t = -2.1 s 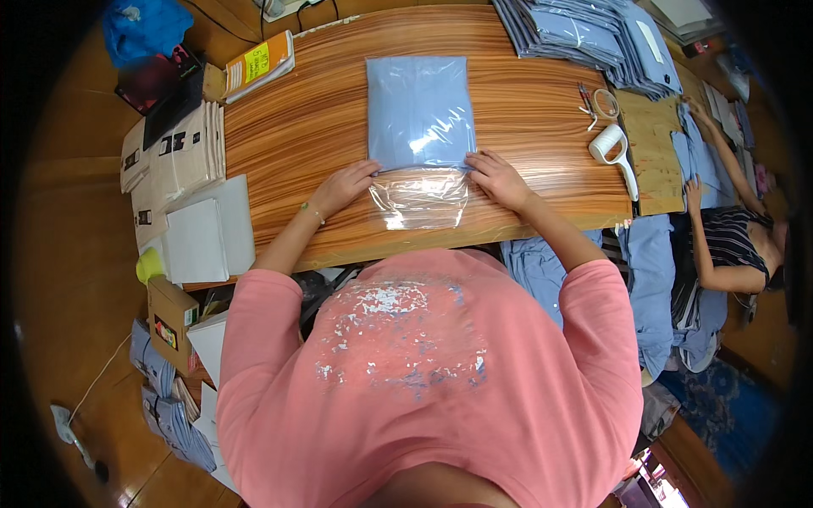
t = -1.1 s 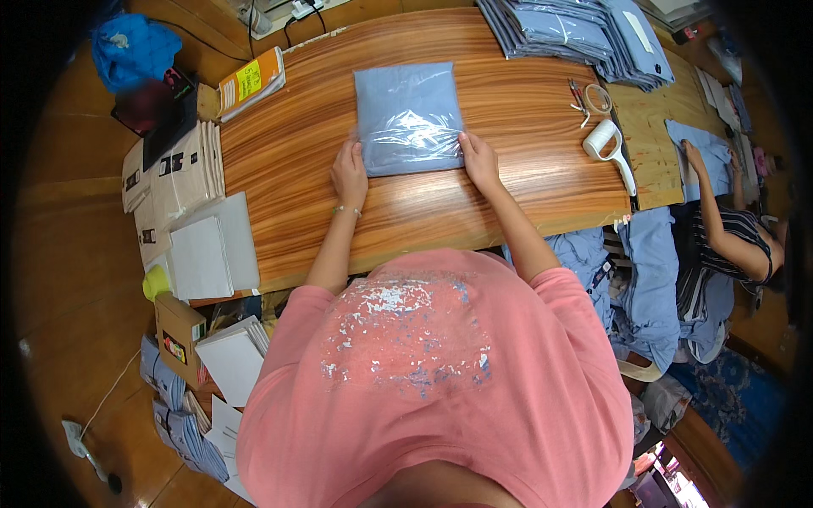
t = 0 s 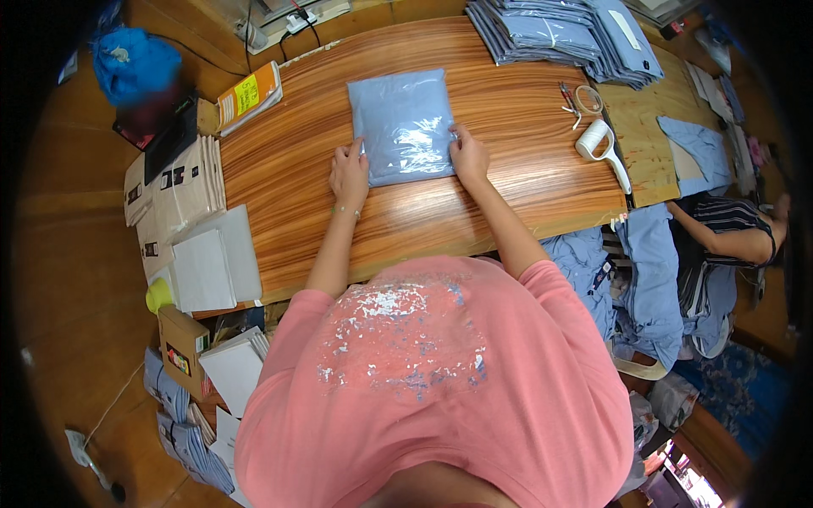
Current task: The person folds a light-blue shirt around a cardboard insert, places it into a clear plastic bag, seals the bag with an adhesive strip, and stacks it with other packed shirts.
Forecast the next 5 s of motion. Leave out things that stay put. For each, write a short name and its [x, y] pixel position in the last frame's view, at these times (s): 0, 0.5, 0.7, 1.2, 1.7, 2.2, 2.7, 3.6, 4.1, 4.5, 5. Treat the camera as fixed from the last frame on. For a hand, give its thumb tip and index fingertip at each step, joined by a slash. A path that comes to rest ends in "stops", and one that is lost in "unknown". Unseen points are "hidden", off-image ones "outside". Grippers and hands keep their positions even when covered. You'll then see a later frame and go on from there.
light-blue shirt in clear plastic bag: [401, 127] [404, 128] [403, 130] [403, 103] [412, 142] [411, 137] [411, 139] [412, 149] [432, 202] [426, 193] [431, 179]
left hand: [365, 156]/[361, 139] [362, 159]/[352, 140] [378, 191]/[356, 164] [347, 75]/[328, 74] [395, 95]/[393, 88] [398, 95]/[397, 92] [400, 93]/[398, 92] [398, 115]/[372, 94] [401, 229]/[394, 197] [399, 242]/[395, 208] [408, 221]/[394, 191]
right hand: [454, 143]/[454, 131] [458, 148]/[461, 129] [458, 183]/[457, 159] [447, 53]/[451, 38] [396, 90]/[398, 78] [398, 90]/[398, 84] [399, 90]/[398, 84] [421, 101]/[428, 80] [489, 162]/[499, 130] [500, 195]/[501, 168] [510, 195]/[508, 180]

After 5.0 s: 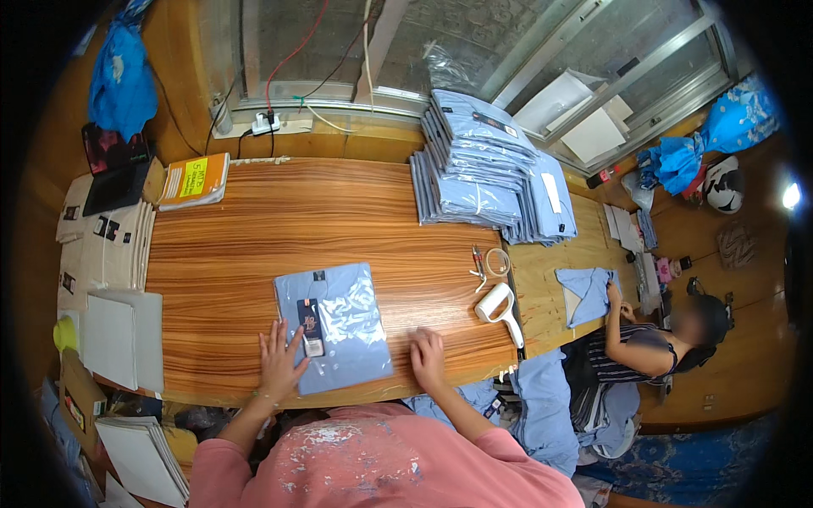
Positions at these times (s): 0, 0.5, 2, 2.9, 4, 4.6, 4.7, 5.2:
light-blue shirt in clear plastic bag: [335, 328] [391, 303] [488, 118] [476, 109] stops
light-blue shirt with hang tag: hidden hidden hidden [450, 419] [450, 419] [450, 429] [450, 432] [591, 460]
left hand: [309, 360]/[300, 330] [315, 360]/[315, 346] [241, 248]/[238, 236] [236, 235]/[233, 220] [457, 403]/[461, 393] [448, 400]/[454, 393] [454, 394]/[457, 386] [621, 410]/[629, 411]
right hand: [406, 351]/[406, 337] [400, 348]/[393, 349] [506, 130]/[494, 137] outside [476, 443]/[479, 439] [478, 456]/[479, 457] [483, 463]/[481, 465] outside

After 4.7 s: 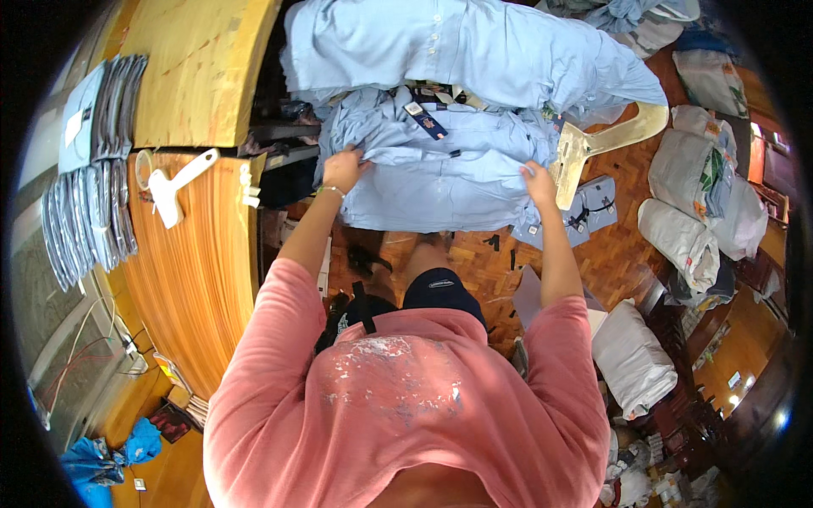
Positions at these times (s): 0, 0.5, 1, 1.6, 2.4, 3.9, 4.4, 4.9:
light-blue shirt with hang tag: [438, 184] [466, 262] [419, 266] [349, 334] [196, 309] [212, 345] [228, 318] [213, 339]
right hand: [521, 168]/[527, 170] [764, 369]/[769, 354] [475, 271]/[482, 266] [531, 278]/[521, 243] [248, 459]/[233, 448] [208, 271]/[185, 248] [153, 263]/[146, 254] [147, 279]/[145, 278]

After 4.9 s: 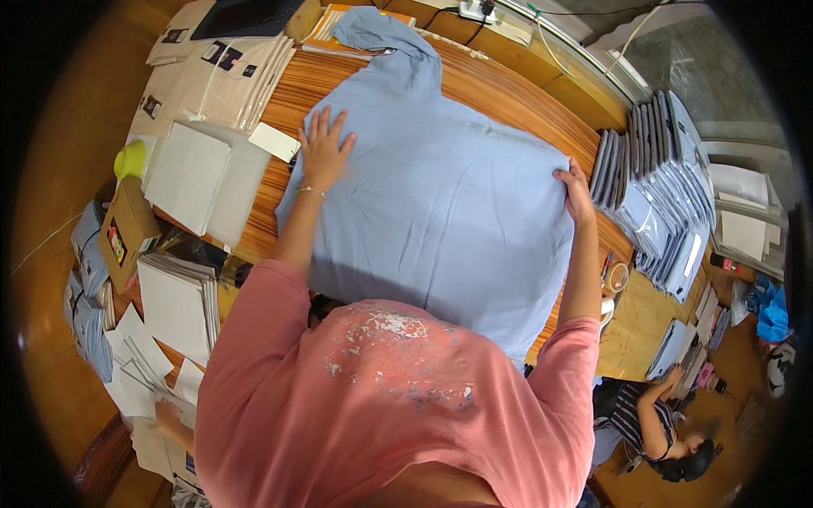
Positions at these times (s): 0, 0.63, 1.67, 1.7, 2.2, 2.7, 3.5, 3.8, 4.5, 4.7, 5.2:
light-blue shirt with hang tag: [432, 203] [428, 199] [428, 209] [427, 211] [410, 208] stops
tan cardboard insert: hidden hidden hidden hidden hidden hidden [331, 147] [418, 192] [384, 157] [384, 157] [375, 158]
left hand: [353, 136]/[344, 110] [348, 93]/[346, 72] [319, 201]/[321, 180] [318, 204]/[319, 183] [325, 161]/[322, 139] [228, 157]/[212, 140] [188, 219]/[171, 210] [302, 131]/[306, 115] [320, 215]/[327, 182] [324, 213]/[326, 183] [322, 217]/[317, 191]
right hand: [555, 173]/[553, 159] [563, 175]/[572, 163] [529, 253]/[552, 239] [529, 256]/[552, 241] [526, 299]/[550, 289] [523, 313]/[550, 304] [342, 190]/[343, 174] [441, 218]/[448, 205] [409, 186]/[416, 181] [406, 188]/[421, 175] [411, 191]/[429, 167]

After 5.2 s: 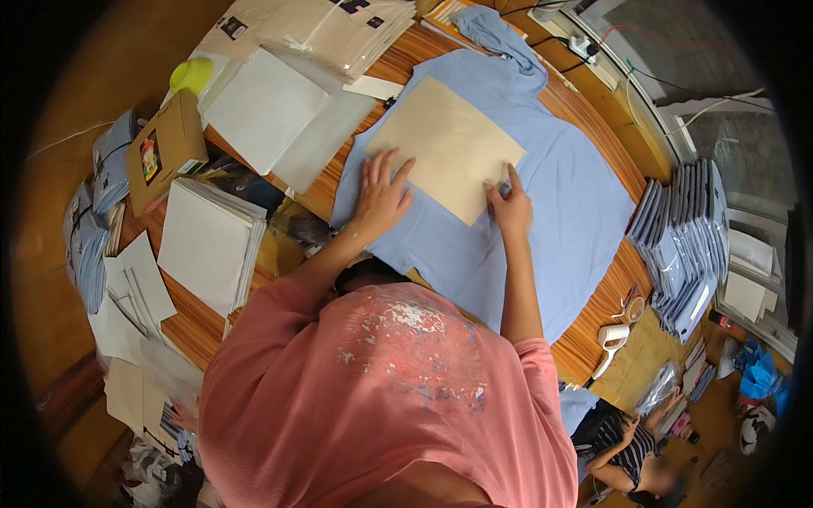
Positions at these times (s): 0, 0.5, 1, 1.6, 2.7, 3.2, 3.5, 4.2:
light-blue shirt with hang tag: [502, 203] [495, 203] [531, 201] [525, 190] [478, 208] [475, 207] [480, 211] [493, 216]
left hand: [407, 186]/[412, 160] [363, 233]/[377, 240] [438, 147]/[430, 114] [481, 161]/[481, 153] [409, 144]/[400, 129] [412, 168]/[407, 139] [414, 204]/[421, 219] [345, 194]/[320, 171]
right hand: [494, 187]/[512, 170] [523, 351]/[536, 348] [594, 324]/[595, 316] [600, 273]/[601, 264] [497, 65]/[510, 70] [566, 90]/[565, 90] [561, 261]/[564, 248] [567, 292]/[564, 276]

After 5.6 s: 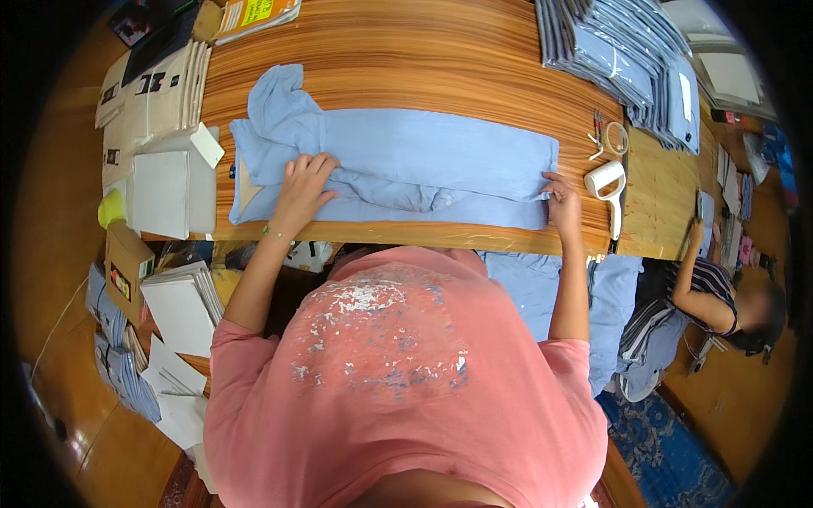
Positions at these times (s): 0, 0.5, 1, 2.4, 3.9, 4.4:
light-blue shirt with hang tag: [400, 165] [367, 159] [354, 167] [386, 168] [351, 168] [351, 162]
tan cardboard insert: [246, 190] [246, 190] [246, 190] [246, 190] [246, 190] [280, 148]
left hand: [336, 193]/[337, 167] [339, 196]/[338, 170] [247, 125]/[248, 111] [445, 188]/[446, 150] [462, 215]/[454, 190] [268, 187]/[266, 178]
right hand: [552, 196]/[544, 191] [322, 83]/[306, 80] [264, 186]/[274, 164] [533, 181]/[551, 175] [489, 147]/[465, 144] [331, 109]/[326, 97]

